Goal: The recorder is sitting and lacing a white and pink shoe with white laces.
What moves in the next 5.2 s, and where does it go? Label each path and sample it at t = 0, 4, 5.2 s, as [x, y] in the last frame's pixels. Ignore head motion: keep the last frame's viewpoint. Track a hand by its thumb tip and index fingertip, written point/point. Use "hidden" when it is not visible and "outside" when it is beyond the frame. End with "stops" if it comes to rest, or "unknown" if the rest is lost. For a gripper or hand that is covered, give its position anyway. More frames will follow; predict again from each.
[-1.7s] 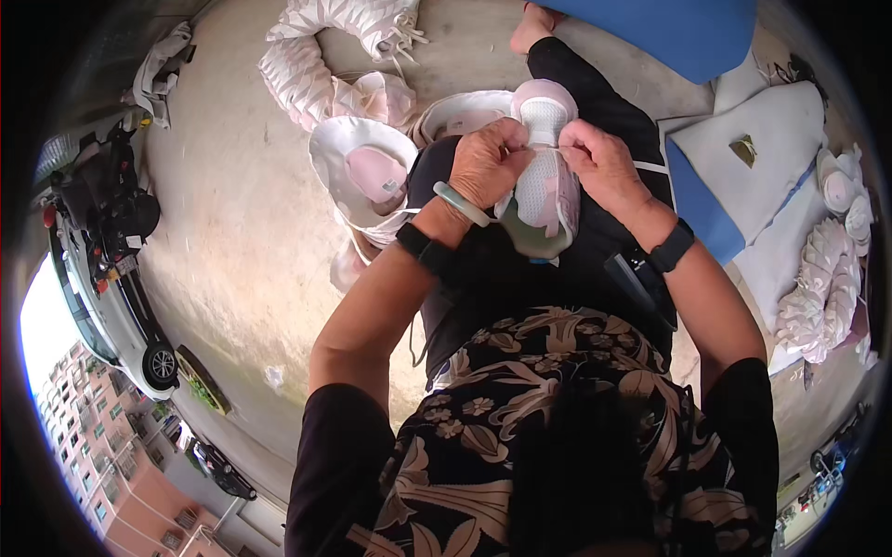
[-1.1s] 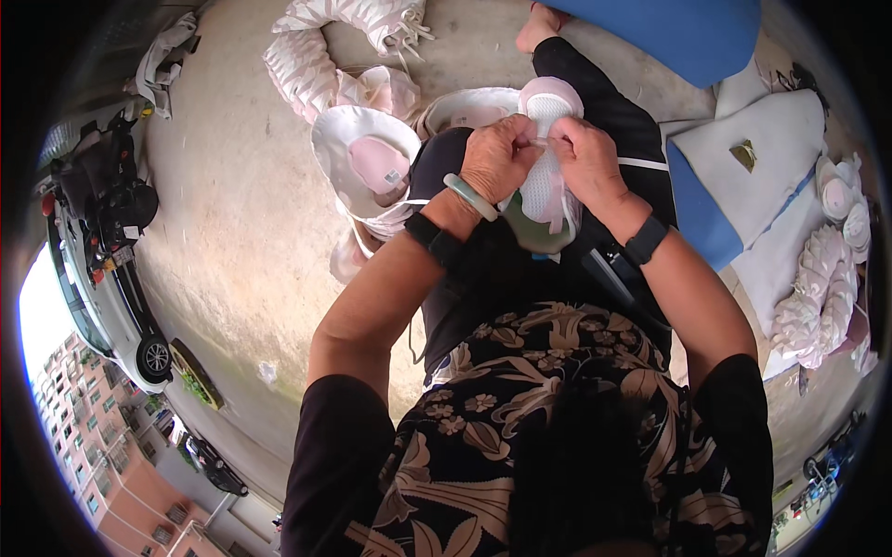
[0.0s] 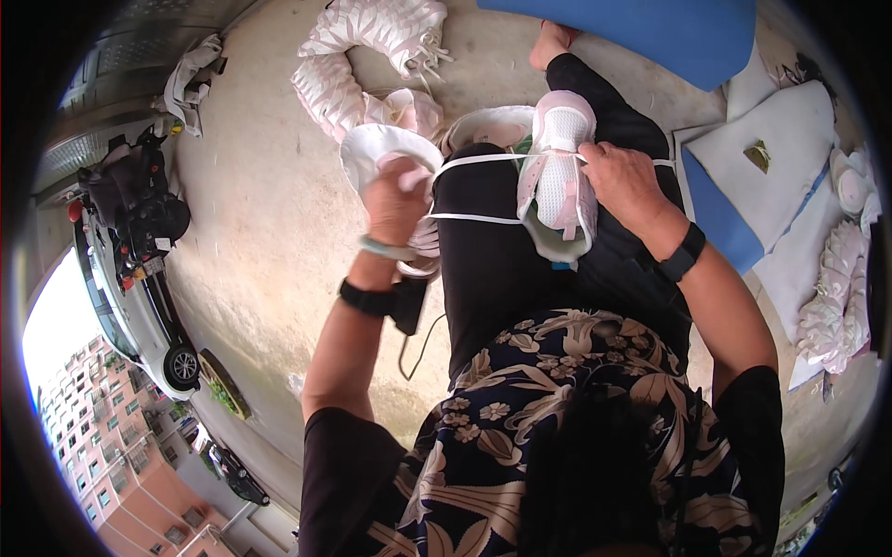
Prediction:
white shoelace: [530, 155] [564, 148] [565, 148]
left hand: [423, 178]/[417, 167] [260, 113]/[259, 126] [536, 160]/[531, 167]
right hand: [591, 163]/[592, 156] [811, 180]/[810, 177] [582, 148]/[588, 151]

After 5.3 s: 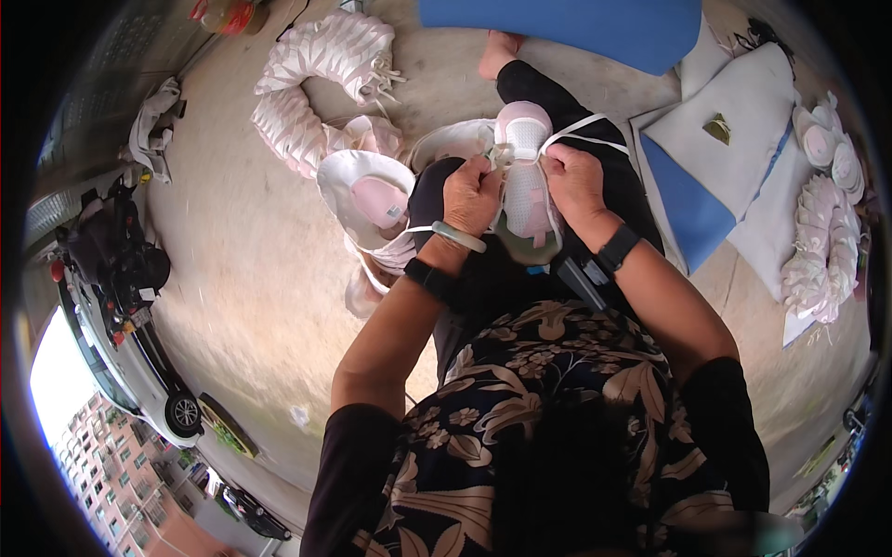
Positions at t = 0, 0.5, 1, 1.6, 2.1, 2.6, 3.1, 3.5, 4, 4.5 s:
white shoelace: [524, 160] [526, 160] [527, 162] [528, 162] [517, 157] [508, 154] [501, 156] [503, 151] [499, 153] [514, 175]
left hand: [497, 170]/[493, 176] [500, 150]/[495, 156] [501, 151]/[495, 152] [518, 176]/[503, 151] [507, 183]/[505, 152] [501, 180]/[502, 164] [494, 186]/[495, 166] [490, 184]/[496, 165] [492, 180]/[505, 172] [490, 178]/[484, 168]
right hand: [539, 160]/[548, 158] [548, 171]/[558, 168] [549, 172]/[554, 165] [554, 173]/[557, 159] [531, 181]/[525, 169] [520, 177]/[523, 163] [513, 181]/[517, 165] [518, 178]/[513, 164] [511, 174]/[512, 173] [559, 261]/[569, 264]

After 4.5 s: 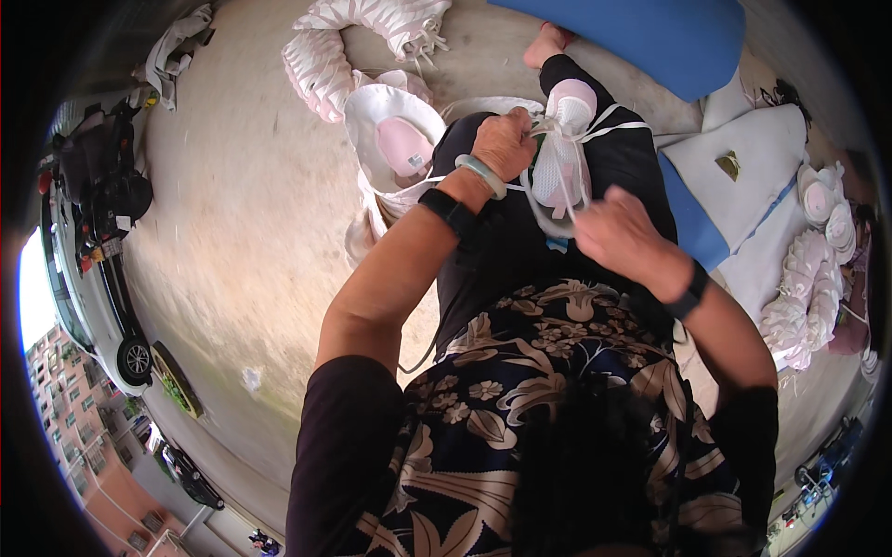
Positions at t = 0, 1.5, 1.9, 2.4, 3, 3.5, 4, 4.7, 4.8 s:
white and pink shoe: [562, 159] [563, 159] [566, 157] [538, 154] [554, 155] [563, 158] [540, 143] [556, 158] [558, 157]
white shoelace: [562, 136] [574, 151] [576, 156] [588, 166] [568, 148] [578, 166] [547, 119] [573, 138] [573, 138]
left hand: [529, 141]/[526, 131] [554, 138]/[561, 132] [536, 122]/[535, 116] [517, 106]/[513, 105] [528, 115]/[528, 115] [551, 144]/[548, 130] [504, 139]/[506, 124] [527, 149]/[533, 130] [527, 148]/[530, 129]
right hand: [589, 228]/[598, 233] [729, 364]/[728, 369] [763, 256]/[758, 266] [782, 183]/[773, 192] [591, 179]/[599, 172] [626, 260]/[639, 259] [575, 152]/[596, 148] [569, 179]/[585, 162] [571, 191]/[584, 178]

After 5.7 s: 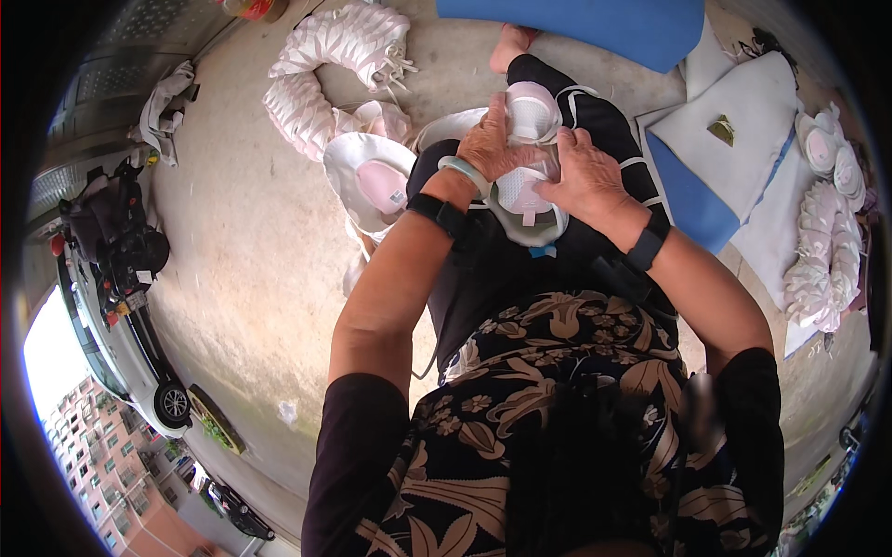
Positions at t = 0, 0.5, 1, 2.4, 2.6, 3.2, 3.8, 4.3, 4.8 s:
white shoelace: [542, 142] [539, 146] [530, 143] [512, 147] [512, 152] [502, 150] [511, 154] [511, 145] [519, 148]
left hand: [545, 161]/[499, 95] [538, 159]/[498, 94] [515, 143]/[487, 103] [277, 319]/[288, 324] [217, 331]/[229, 331] [161, 389]/[182, 398] [261, 274]/[268, 271] [517, 157]/[509, 136] [532, 157]/[520, 137]
right hand: [545, 184]/[563, 143] [550, 166]/[555, 149] [549, 146]/[536, 138] [554, 158]/[564, 161] [556, 132]/[557, 128] [531, 154]/[546, 144] [549, 122]/[538, 106] [544, 147]/[524, 141] [550, 149]/[534, 139]

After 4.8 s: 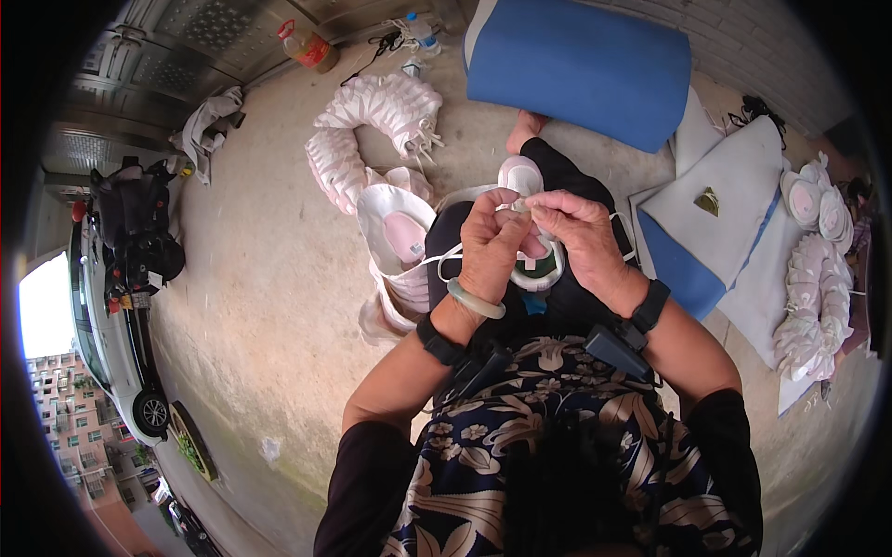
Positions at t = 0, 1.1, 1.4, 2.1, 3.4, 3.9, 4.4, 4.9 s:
white and pink shoe: [528, 227] [528, 227] [528, 227] [516, 215] stops
white shoelace: [517, 207] [562, 282] [550, 275] [549, 252] [563, 241] [565, 227] [568, 238] [517, 194]
left hand: [526, 215]/[519, 200] [556, 301]/[560, 299] [548, 291]/[552, 295] [562, 299]/[552, 300] [568, 284]/[557, 284] [568, 278]/[557, 278] [576, 281]/[562, 281] [558, 279]/[549, 280]
right hand: [539, 209]/[528, 202] [697, 90]/[685, 90] [671, 99]/[665, 103] [520, 203]/[520, 200] [520, 193]/[520, 190] [527, 149]/[531, 150] [518, 193]/[520, 193] [528, 151]/[534, 149]

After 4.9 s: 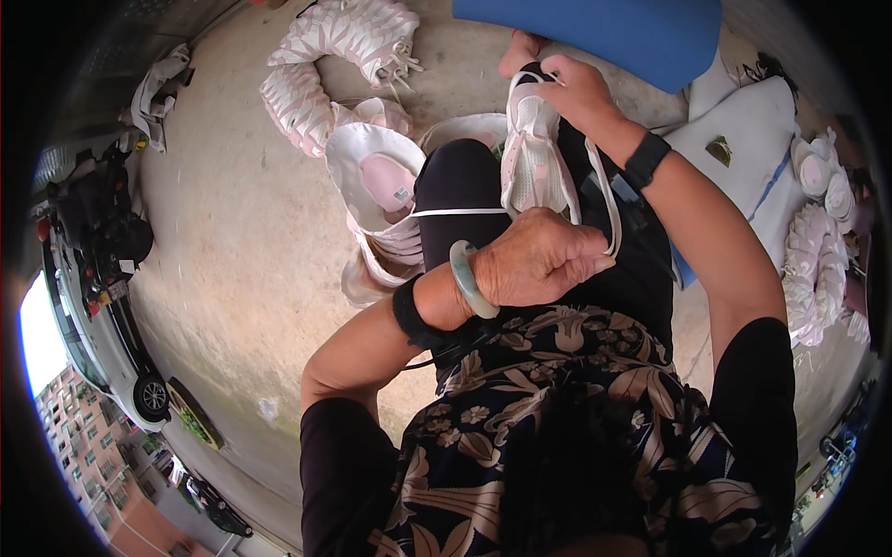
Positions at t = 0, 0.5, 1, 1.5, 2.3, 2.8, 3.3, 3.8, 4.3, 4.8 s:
white shoelace: [535, 139] [527, 133] [532, 135] [535, 138] [525, 157] [532, 143] [537, 138] stops
left hand: [600, 265]/[585, 263] [597, 269]/[586, 268] [602, 267]/[586, 265] [587, 262]/[570, 267] [593, 264]/[582, 265] [596, 270]/[577, 270] [598, 258]/[584, 267] [603, 235]/[593, 262] [600, 244]/[594, 265] [612, 241]/[598, 270]
right hand: [542, 82]/[547, 80] [546, 144]/[548, 143] [557, 140]/[557, 134] [585, 137]/[587, 137] [511, 135]/[506, 126] [501, 107]/[514, 116] [522, 111]/[530, 100] [538, 111]/[550, 108] [566, 136]/[581, 136] [527, 113]/[549, 102]

